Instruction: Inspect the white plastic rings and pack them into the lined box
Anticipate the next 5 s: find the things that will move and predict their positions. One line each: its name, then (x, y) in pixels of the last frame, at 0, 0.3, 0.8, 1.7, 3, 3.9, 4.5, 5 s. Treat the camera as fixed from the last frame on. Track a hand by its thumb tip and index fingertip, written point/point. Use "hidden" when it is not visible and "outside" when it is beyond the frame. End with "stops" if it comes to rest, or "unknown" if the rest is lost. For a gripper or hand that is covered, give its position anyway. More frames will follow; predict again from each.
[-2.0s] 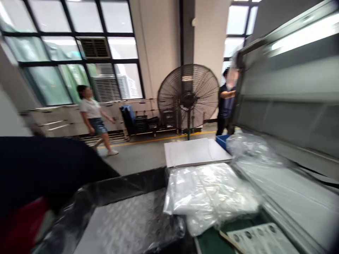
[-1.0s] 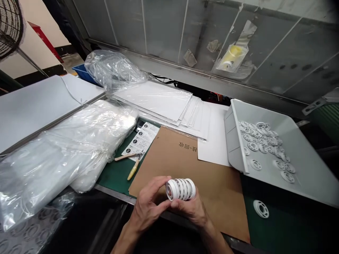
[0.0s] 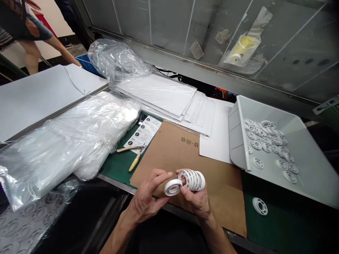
stack of white plastic rings: (192, 180) (186, 181) (186, 181) (188, 178) (185, 180) hidden hidden hidden
white plastic ring: (173, 187) (174, 191) (173, 189) (164, 179) (163, 185) outside outside outside
left hand: (168, 191)/(173, 175) (174, 198)/(176, 181) (178, 200)/(172, 180) (166, 187)/(165, 179) (168, 196)/(163, 178) outside outside outside
right hand: (180, 188)/(181, 181) (179, 187)/(177, 179) (177, 187)/(177, 181) (177, 183)/(177, 179) (173, 189)/(173, 182) unknown

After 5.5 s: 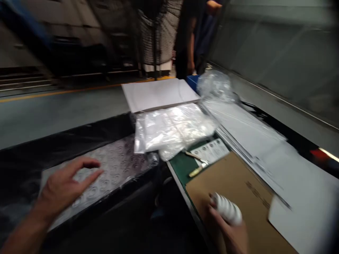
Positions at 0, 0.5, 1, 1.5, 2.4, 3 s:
stack of white plastic rings: (227, 209) (243, 222) (256, 225) (252, 223) (255, 222) (261, 225)
white plastic ring: hidden (230, 213) (231, 212) (231, 210) (223, 200) (234, 213)
left hand: (108, 169)/(105, 162) (226, 225)/(231, 202) (226, 223)/(234, 203) (227, 220)/(234, 199) (227, 207)/(219, 198) (224, 212)/(239, 206)
right hand: (211, 207)/(215, 200) (220, 230)/(224, 212) (241, 222)/(231, 213) (237, 223)/(232, 220) (243, 219)/(235, 219) (247, 221)/(239, 215)

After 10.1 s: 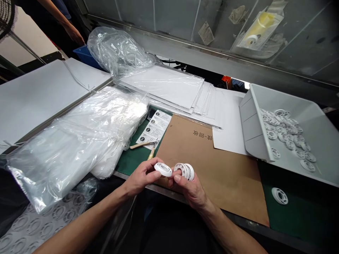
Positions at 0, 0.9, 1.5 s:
white plastic ring: (163, 169) (167, 174) (167, 177)
left hand: (163, 173)/(164, 171) (165, 178)/(167, 167) (169, 186)/(167, 171)
right hand: (175, 177)/(171, 184) (176, 176)/(174, 177) (174, 183)/(170, 183)

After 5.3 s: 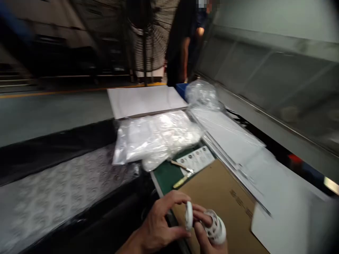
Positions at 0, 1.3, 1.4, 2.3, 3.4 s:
stack of white plastic rings: (215, 227) (227, 231) (230, 232) (234, 235) (230, 234)
white plastic ring: (189, 216) (195, 214) (195, 215) (198, 221) (198, 221)
left hand: (195, 238)/(191, 201) (200, 235)/(194, 210) (200, 238)/(195, 207) (199, 236)/(197, 209) (193, 224)/(201, 213)
right hand: (196, 218)/(193, 213) (211, 225)/(205, 232) (211, 227)/(206, 228) (213, 222)/(209, 230) (208, 224)/(205, 219)

